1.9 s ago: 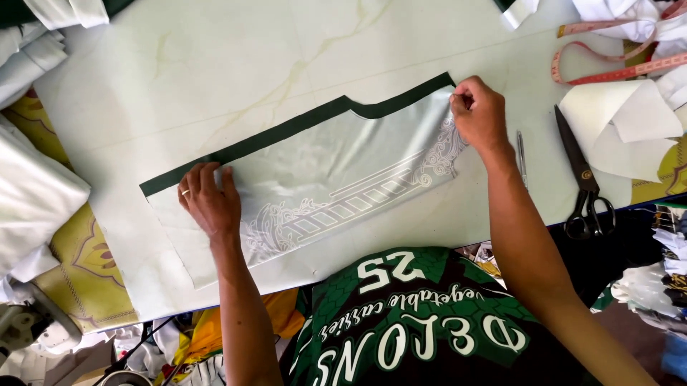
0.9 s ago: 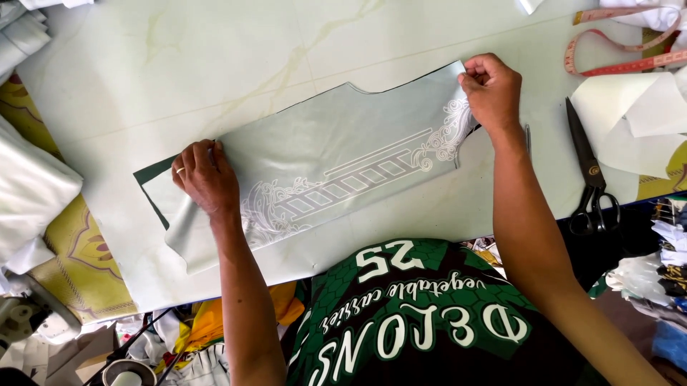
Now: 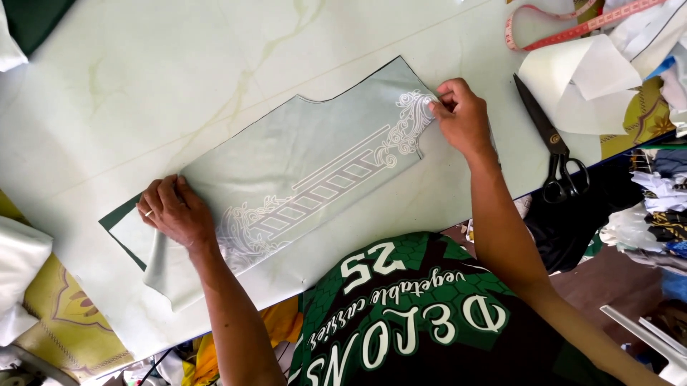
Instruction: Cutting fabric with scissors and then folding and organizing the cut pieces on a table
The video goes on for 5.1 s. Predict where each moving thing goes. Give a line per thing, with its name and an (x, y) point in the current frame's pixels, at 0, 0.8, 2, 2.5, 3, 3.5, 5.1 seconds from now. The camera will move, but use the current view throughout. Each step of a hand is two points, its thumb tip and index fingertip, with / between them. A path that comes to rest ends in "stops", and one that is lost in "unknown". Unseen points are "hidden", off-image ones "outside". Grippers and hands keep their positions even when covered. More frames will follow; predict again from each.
ornate-patterned cut fabric panel: (292, 177) (292, 178) (301, 158) (296, 166) (271, 169) (254, 130) (145, 15)
left hand: (179, 179)/(176, 179) (179, 176)/(175, 177) (103, 218)/(104, 219) (116, 209)/(111, 211) (285, 197)/(256, 167) (221, 121)/(218, 111) (164, 14)/outside
right hand: (433, 107)/(441, 95) (431, 105)/(419, 88) (433, 101)/(426, 83) (438, 100)/(429, 82) (439, 95)/(438, 81) outside outside

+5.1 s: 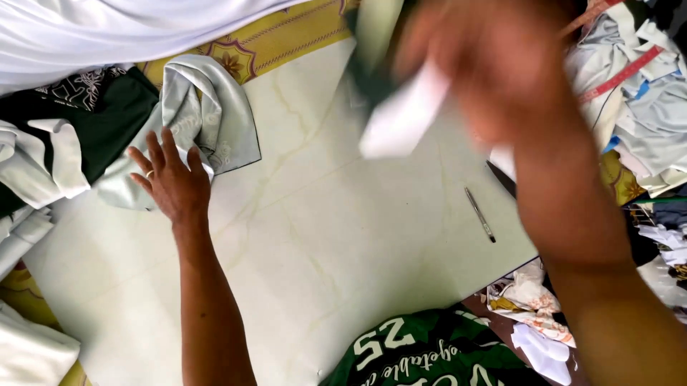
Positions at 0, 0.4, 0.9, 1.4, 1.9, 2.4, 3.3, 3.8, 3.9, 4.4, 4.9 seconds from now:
green fabric panel with white border: (395, 86) (357, 169) (386, 220) (386, 245) (382, 243) (383, 242) (383, 240) (381, 239) (383, 237) (392, 228) (394, 231)
white paper pattern pieces: (502, 161) (502, 161) (502, 161) (502, 161) (502, 161) (502, 161) (625, 174) outside outside outside (538, 322)
left hand: (194, 150)/(165, 129) (278, 222)/(270, 215) (345, 314)/(362, 308) (350, 311)/(347, 313) (354, 282)/(350, 286) (353, 281)/(352, 286) (350, 279)/(349, 285) (356, 276)/(353, 283) (357, 277)/(354, 284) (362, 276)/(362, 282) (363, 272)/(362, 279)
right hand: (443, 72)/(427, 62) (480, 213)/(473, 199) (429, 214)/(426, 213) (367, 321)/(387, 312) (526, 210)/(531, 214) (539, 212)/(545, 196) (667, 167)/(664, 145) unknown

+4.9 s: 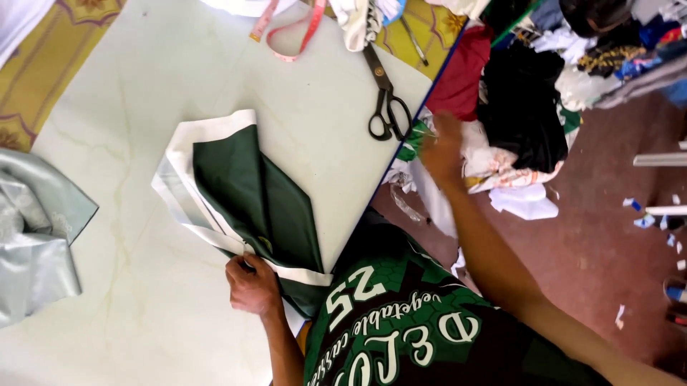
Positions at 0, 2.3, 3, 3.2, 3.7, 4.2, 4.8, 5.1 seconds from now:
green fabric panel with white border: (245, 204) (146, 280) (205, 276) (208, 275) (234, 272) (224, 267) (216, 273) (212, 275)
left hand: (240, 256)/(243, 261) outside outside outside outside outside outside outside
right hand: (430, 133)/(432, 117) (320, 45)/(315, 40) (334, 153)/(333, 147) (338, 158)/(337, 152) (337, 142)/(339, 136) (262, 101)/(264, 96) (267, 95)/(262, 97) (290, 144)/(289, 146)

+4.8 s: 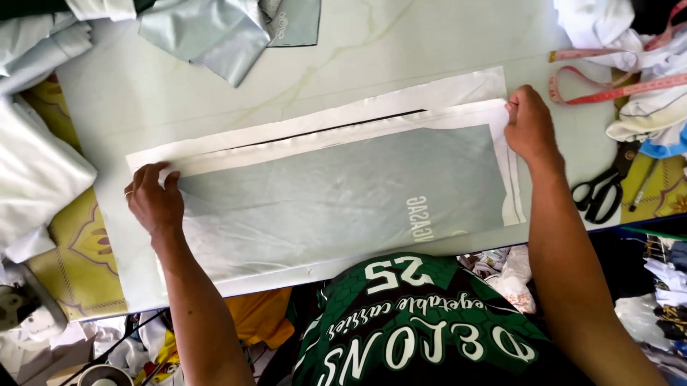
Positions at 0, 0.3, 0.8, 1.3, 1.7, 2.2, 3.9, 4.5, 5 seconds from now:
green fabric panel with white border: (335, 182) (331, 181) (336, 187) (334, 186) (332, 178) (330, 180) (351, 180) stops
left hand: (172, 172)/(164, 164) (172, 171)/(165, 159) (173, 173)/(163, 156) (161, 167)/(157, 164) (164, 158)/(160, 154) (175, 157)/(162, 147) (151, 162)/(147, 154) (154, 182)/(154, 175) (135, 158)/(122, 145)
right hand: (517, 109)/(512, 107) (493, 161)/(490, 160) (503, 199)/(496, 195) (519, 112)/(515, 105) (505, 95)/(502, 91) (501, 124)/(497, 121) unknown

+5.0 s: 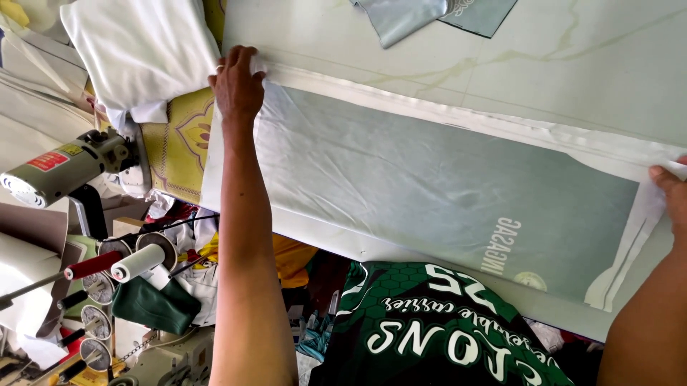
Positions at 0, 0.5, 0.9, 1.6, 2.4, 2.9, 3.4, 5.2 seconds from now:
ornate-patterned cut fabric panel: (424, 16) (424, 16) (424, 16) (424, 16) (424, 16) (424, 16) (424, 16) (352, 160)
green fabric panel with white border: (445, 182) (394, 165) (395, 144) (394, 134) (388, 135) (483, 98) stops
left hand: (261, 76)/(256, 58) (310, 106)/(289, 78) (401, 203)/(391, 170) (402, 204)/(389, 171) (399, 206)/(386, 169) (275, 200)/(252, 184) (293, 145)/(286, 140) unknown

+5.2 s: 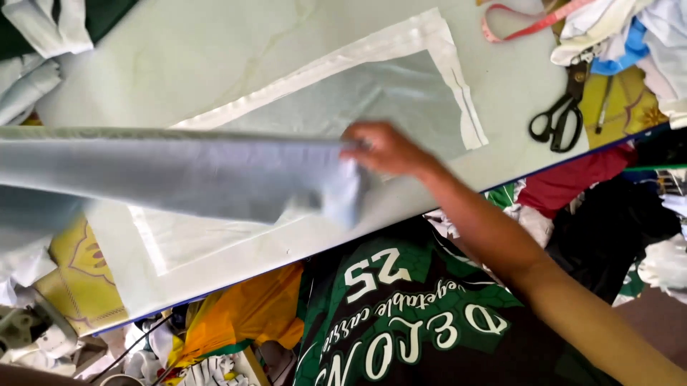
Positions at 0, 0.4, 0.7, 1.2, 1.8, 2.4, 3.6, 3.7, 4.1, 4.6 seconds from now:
ornate-patterned cut fabric panel: (182, 174) (282, 143) (295, 171) (290, 175) (292, 174) (297, 173) (316, 154) (317, 156) (309, 162) (311, 167)
right hand: (343, 162)/(342, 151) (440, 133)/(436, 129) (428, 150)/(416, 139) (428, 94)/(430, 76) (429, 124)/(441, 123) (441, 117)/(449, 111) (426, 162)/(435, 156) (427, 162)/(437, 157) (440, 101)/(450, 98) (428, 84)/(437, 76)

